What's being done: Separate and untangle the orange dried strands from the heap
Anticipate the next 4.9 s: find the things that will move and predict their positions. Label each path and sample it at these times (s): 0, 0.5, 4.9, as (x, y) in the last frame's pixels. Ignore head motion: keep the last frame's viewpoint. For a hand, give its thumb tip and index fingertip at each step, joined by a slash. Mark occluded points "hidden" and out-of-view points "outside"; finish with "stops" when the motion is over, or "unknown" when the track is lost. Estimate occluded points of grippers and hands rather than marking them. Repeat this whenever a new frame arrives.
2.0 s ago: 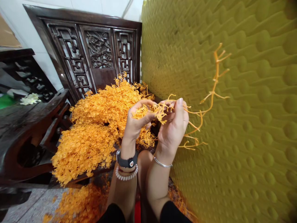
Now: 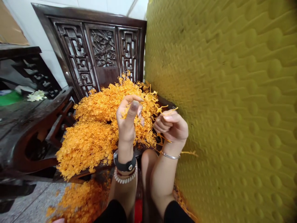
orange branching stem: (162, 127) (165, 121) hidden
left hand: (134, 101)/(140, 101) (126, 101)/(141, 115) (85, 101)/(81, 78)
right hand: (163, 116)/(173, 125) (185, 95)/(175, 113) (133, 88)/(128, 100)

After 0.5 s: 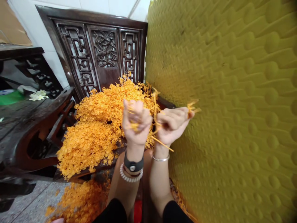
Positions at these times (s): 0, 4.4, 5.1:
orange flowered sprig: hidden (137, 119) (137, 102)
left hand: (127, 100)/(141, 115) (87, 100)/(83, 78) (141, 103)/(131, 81)
right hand: (184, 96)/(175, 113) (134, 88)/(129, 99) (162, 103)/(191, 81)

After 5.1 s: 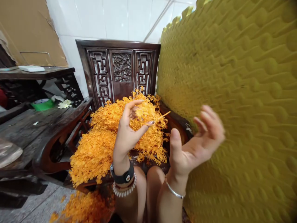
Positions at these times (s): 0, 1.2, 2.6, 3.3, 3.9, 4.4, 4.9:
orange flowered sprig: (148, 121) (156, 144) (165, 143) (147, 150) (160, 197) (157, 143) (157, 140)
left hand: (152, 122)/(143, 102) (162, 119)/(166, 120) (138, 120)/(145, 118) (155, 120)/(145, 136) unknown
right hand: (173, 126)/(203, 108) (161, 133)/(160, 130) (168, 129)/(166, 131) (154, 142)/(154, 144) (178, 187)/(173, 191) (174, 131)/(171, 131) (168, 129)/(168, 128)

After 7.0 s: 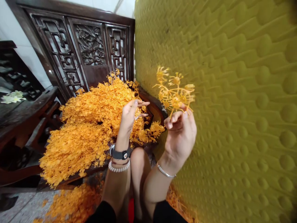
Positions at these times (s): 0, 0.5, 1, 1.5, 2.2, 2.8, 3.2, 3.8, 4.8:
orange flowered sprig: (174, 94) (154, 95) (155, 110) (163, 119) (159, 120) (174, 130) (165, 131) (158, 134) (149, 112)
left hand: (139, 100)/(142, 103) (152, 103)/(150, 107) (152, 106)/(151, 111) (149, 103)/(147, 118) (158, 111)/(158, 118) (138, 103)/(139, 113) (155, 111)/(159, 114) (165, 118)/(153, 125) (135, 105)/(134, 111)
right hand: (185, 111)/(181, 107) (162, 108)/(160, 112) (172, 110)/(165, 106) (183, 109)/(175, 119) (164, 112)/(163, 124) (189, 122)/(182, 133) (170, 130)/(173, 138) (160, 125)/(167, 135) (166, 107)/(153, 103)

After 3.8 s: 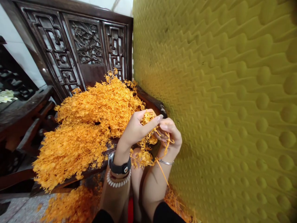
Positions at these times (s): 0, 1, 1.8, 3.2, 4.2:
orange flowered sprig: (159, 135) (149, 112) (152, 121) (166, 125) (194, 135)
left hand: (166, 118)/(154, 125) (134, 105)/(134, 111) (152, 116)/(152, 125) (155, 136)/(141, 132) (174, 142)/(169, 136)
right hand: (160, 126)/(167, 135) (166, 107)/(153, 102) (157, 110)/(155, 113) (193, 114)/(193, 118) (235, 135)/(223, 138)

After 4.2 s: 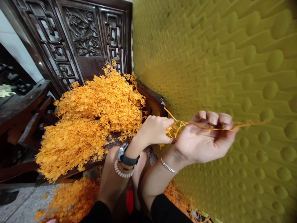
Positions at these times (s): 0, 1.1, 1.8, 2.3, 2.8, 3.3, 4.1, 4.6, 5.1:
orange flowered sprig: (195, 127) (178, 131) (167, 114) (160, 116) (149, 129) (150, 149) hidden hidden hidden
orange flowered sprig: hidden hidden hidden hidden hidden hidden (151, 108) (155, 115) (151, 114)
left hand: (174, 135)/(169, 130) (168, 119)/(155, 124) unknown
right hand: (238, 127)/(226, 129) (196, 115)/(184, 116) (176, 108)/(168, 115) (169, 110)/(163, 125) (192, 142)/(162, 132) (154, 138)/(148, 121) (158, 106)/(157, 110) (175, 102)/(168, 121) (173, 101)/(166, 118)

